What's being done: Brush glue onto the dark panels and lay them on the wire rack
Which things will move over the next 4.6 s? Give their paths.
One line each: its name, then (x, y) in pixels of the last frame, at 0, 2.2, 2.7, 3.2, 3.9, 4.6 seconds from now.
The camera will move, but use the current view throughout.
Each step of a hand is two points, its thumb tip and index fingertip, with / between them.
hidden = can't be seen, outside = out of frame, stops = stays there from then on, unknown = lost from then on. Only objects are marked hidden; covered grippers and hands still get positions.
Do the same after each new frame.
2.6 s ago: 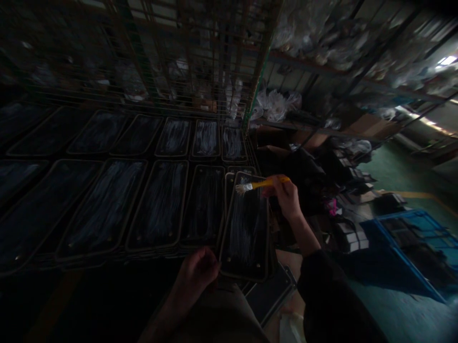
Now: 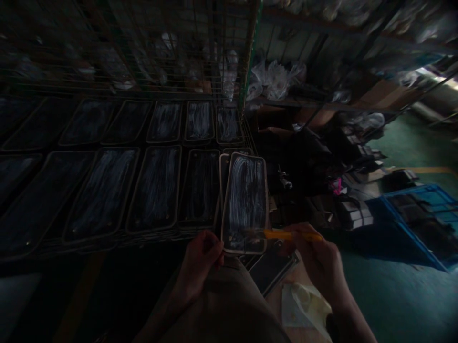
yellow-handled glue brush: (279, 235) hidden (307, 215) (313, 208) (304, 219) (293, 222)
dark panel with tan edging: (245, 204) (236, 120) (231, 120) stops
left hand: (224, 239)/(217, 245) (237, 111)/(235, 117) (230, 123)/(227, 127) (252, 180)/(251, 186) (223, 219)/(226, 221) (225, 232)/(218, 209)

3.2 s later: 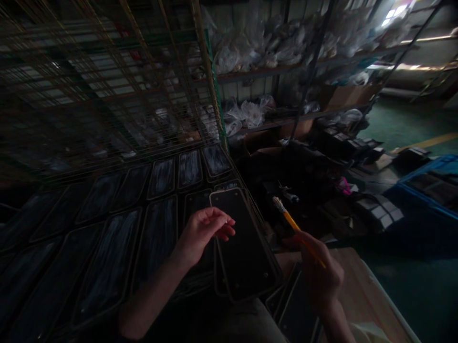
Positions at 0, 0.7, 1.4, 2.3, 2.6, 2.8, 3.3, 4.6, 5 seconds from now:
yellow-handled glue brush: (295, 227) (296, 239) (285, 246) outside outside outside outside outside outside
dark panel with tan edging: (242, 240) (242, 240) (234, 240) outside outside (311, 333) (299, 313) stops
left hand: (228, 217)/(230, 222) (215, 262)/(221, 262) (223, 275)/(214, 250) outside outside/(299, 325) (299, 333)/(300, 317) (288, 313)/(283, 305) (280, 338)/(272, 337) (276, 336)/(273, 336)
right hand: (301, 246)/(298, 234) (295, 262)/(288, 247) (256, 264)/(267, 261) outside outside outside outside outside outside

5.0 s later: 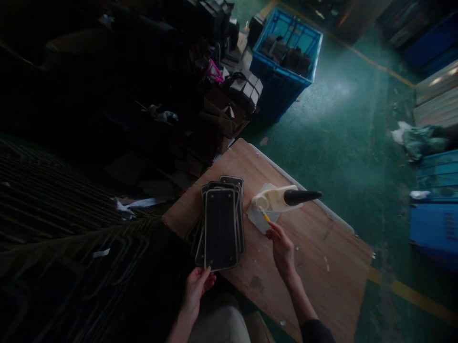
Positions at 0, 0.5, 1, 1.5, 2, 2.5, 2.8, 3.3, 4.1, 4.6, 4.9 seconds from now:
yellow-handled glue brush: (270, 223) (275, 228) (237, 211) (232, 211) (229, 263) (224, 210) (224, 259) (214, 231) (228, 222) (230, 264) (226, 221)
left hand: (210, 268)/(208, 270) (210, 268)/(208, 271) (210, 266)/(207, 272) (210, 265)/(206, 271) (210, 266)/(206, 271) (209, 265)/(206, 271) (209, 266)/(206, 271) (207, 267)/(205, 270) (208, 266)/(204, 271) (207, 267)/(203, 267) (208, 266)/(204, 262)
right hand: (272, 231)/(269, 223) (284, 233)/(281, 230) (243, 224)/(239, 216) (236, 223)/(231, 217) (234, 272)/(228, 269) (228, 222)/(224, 216) (229, 265)/(223, 264) (219, 244)/(212, 239) (234, 234)/(229, 229) (238, 274)/(230, 270) (233, 227)/(228, 224)

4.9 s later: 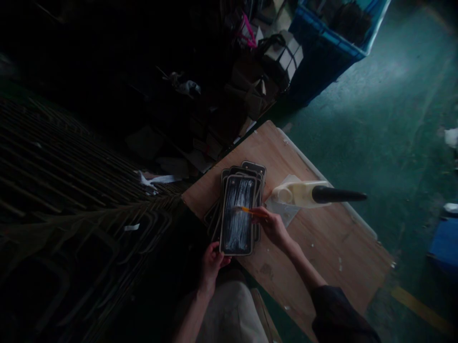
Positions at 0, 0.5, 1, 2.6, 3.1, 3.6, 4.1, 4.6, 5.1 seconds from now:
yellow-handled glue brush: (249, 211) (253, 186) (246, 235) hidden hidden hidden hidden hidden (263, 251)
right hand: (256, 217)/(251, 213) (259, 197)/(255, 191) (253, 249)/(247, 243) unknown

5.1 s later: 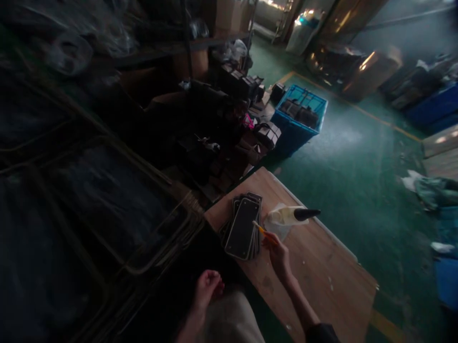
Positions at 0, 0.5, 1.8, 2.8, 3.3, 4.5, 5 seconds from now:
yellow-handled glue brush: (263, 232) (257, 215) (246, 240) (248, 235) (242, 235) (252, 237) (258, 242)
left hand: (222, 270)/(216, 274) (230, 246)/(226, 251) stops
right hand: (267, 238)/(264, 232) (259, 223)/(255, 220) (252, 244)/(247, 242) (255, 241)/(251, 237) (246, 243)/(242, 241) (255, 246)/(251, 242) (262, 249)/(258, 246)

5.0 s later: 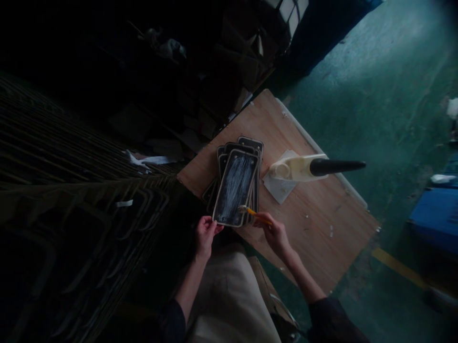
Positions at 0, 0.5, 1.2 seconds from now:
yellow-handled glue brush: (254, 213) (291, 187) (298, 177)
dark panel with tan edging: (235, 188) (236, 193) (250, 196)
left hand: (217, 220)/(213, 219) (220, 225)/(215, 219) (229, 228)/(225, 216)
right hand: (259, 223)/(254, 218) (295, 195)/(291, 189) (299, 186)/(301, 183)

